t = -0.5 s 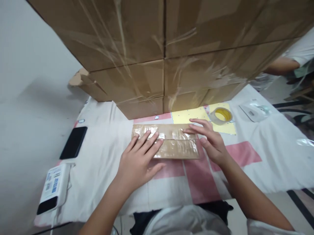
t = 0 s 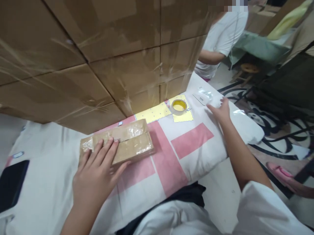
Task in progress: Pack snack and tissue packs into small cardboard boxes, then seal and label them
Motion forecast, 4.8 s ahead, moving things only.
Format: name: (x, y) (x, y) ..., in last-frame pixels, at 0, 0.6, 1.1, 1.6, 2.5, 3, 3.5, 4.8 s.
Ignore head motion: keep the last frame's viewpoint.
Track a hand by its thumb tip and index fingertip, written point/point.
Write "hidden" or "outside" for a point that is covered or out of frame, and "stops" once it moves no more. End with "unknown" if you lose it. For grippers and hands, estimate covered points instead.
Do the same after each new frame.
small brown cardboard box: (118, 145) (116, 137) (108, 139) (108, 139) (108, 139) (108, 139) (108, 139) (113, 140)
white tape dispenser: (205, 97) (192, 109) (170, 146) (171, 145) (169, 146) (197, 108) (209, 95) (206, 97)
left hand: (125, 160)/(117, 140) (126, 146)/(121, 132) (165, 151)/(163, 149) (168, 147)/(162, 152) (155, 156)/(152, 160) (148, 150)/(143, 156) (147, 150)/(143, 153) (111, 151)/(109, 134)
right hand: (207, 105)/(220, 97) (199, 113)/(200, 101) (178, 150)/(169, 143) (176, 149)/(168, 140) (176, 148)/(168, 140) (198, 115)/(201, 105) (203, 100)/(213, 92) (110, 127)/(116, 129)

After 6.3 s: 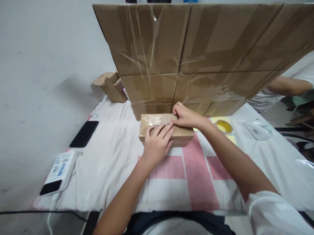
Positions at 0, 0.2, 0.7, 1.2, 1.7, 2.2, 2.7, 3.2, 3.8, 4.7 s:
small brown cardboard box: (166, 129) (166, 129) (166, 127) (166, 127) (166, 127) (170, 128) (169, 126) (169, 129) (163, 134) (161, 135)
small blue-edged label sticker: (94, 116) (94, 116) (108, 123) (130, 134) (170, 155) (193, 130) (186, 134) (184, 138) (182, 146) (182, 145)
left hand: (171, 139)/(174, 129) (171, 138)/(175, 131) (97, 117)/(96, 116) (96, 112)/(94, 112) (155, 148)/(157, 147) (158, 126)/(156, 121) (154, 127)/(153, 122) (164, 137)/(156, 127) (179, 149)/(174, 140) (179, 149)/(174, 140)
right hand: (170, 122)/(175, 116) (169, 123)/(174, 115) (200, 127)/(201, 129) (193, 137)/(193, 137) (189, 157)/(188, 149) (195, 130)/(192, 131) (187, 133)/(187, 135) (184, 139)/(181, 127) (181, 146)/(177, 134) (181, 148)/(176, 131)

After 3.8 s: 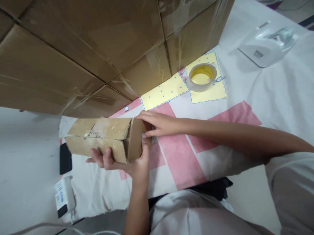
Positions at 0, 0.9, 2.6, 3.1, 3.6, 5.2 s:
small brown cardboard box: (105, 139) (108, 139) outside outside stops
small cardboard box with tabbed flaps: outside outside outside outside (31, 94) (116, 140)
purple tissue pack: hidden hidden hidden hidden (36, 92) (148, 167)
left hand: (144, 140)/(112, 147) (145, 140)/(112, 147) outside (60, 131)/(67, 125) (67, 98)/(49, 106) (124, 162)/(124, 142)

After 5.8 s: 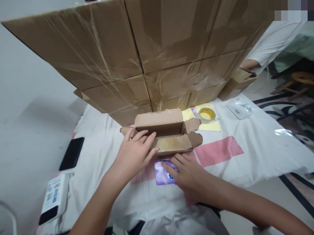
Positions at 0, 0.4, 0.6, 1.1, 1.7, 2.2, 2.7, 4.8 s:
small cardboard box with tabbed flaps: (162, 134) (150, 139) (138, 148) (155, 152) (155, 148) (154, 143) (155, 140) (154, 133)
white tape dispenser: (240, 109) (240, 109) (240, 109) (240, 109) (240, 109) (240, 109) (240, 109) (228, 114)
purple tissue pack: (166, 172) (166, 155) (167, 139) (156, 146) (160, 142) (160, 142) (160, 142) hidden
left hand: (156, 148)/(155, 136) (154, 162)/(154, 162) (154, 172)/(159, 171) (153, 174)/(159, 175) (148, 171)/(149, 169) (141, 165)/(118, 147) (133, 151)/(121, 134) (189, 152)/(195, 145)

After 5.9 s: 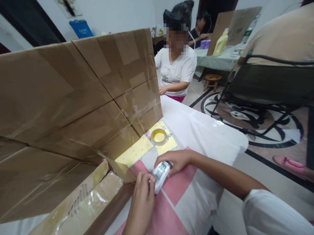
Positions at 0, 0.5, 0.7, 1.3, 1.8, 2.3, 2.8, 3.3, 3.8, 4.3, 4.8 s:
small cardboard box with tabbed flaps: (86, 202) (86, 202) (86, 202) (86, 202) (86, 202) (86, 202) (84, 211) (90, 203) (94, 198) stops
white tape dispenser: (161, 175) (159, 177) (159, 174) (171, 134) (180, 114) stops
left hand: (152, 177)/(154, 184) (146, 186)/(141, 189) (146, 188)/(143, 189) (145, 191)/(141, 187) (134, 205)/(129, 197) outside (81, 231)/(66, 220) (88, 225)/(80, 214) outside (43, 200)/(47, 199) (47, 198)/(52, 191)
right hand: (169, 181)/(155, 171) (169, 180)/(155, 169) (168, 179)/(155, 169) (176, 142)/(172, 129) (175, 122)/(179, 112) outside (67, 207)/(77, 202) (81, 200)/(85, 191) (126, 163)/(131, 162) (140, 174)/(145, 174) (141, 173)/(144, 173)

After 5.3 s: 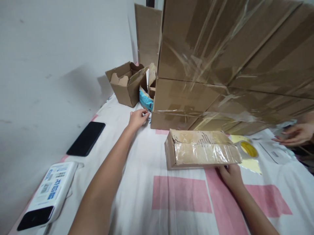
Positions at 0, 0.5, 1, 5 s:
small cardboard box with tabbed flaps: (201, 149) (201, 149) (201, 149) (193, 164)
small blue-edged label sticker: (149, 119) (149, 119) (148, 117) (220, 185)
left hand: (148, 114)/(148, 115) (145, 114)/(148, 112) (148, 114)/(147, 116) (210, 180)/(200, 182)
right hand: (218, 162)/(218, 166) (218, 162)/(219, 167) (220, 161)/(220, 164) (211, 187)/(205, 157)

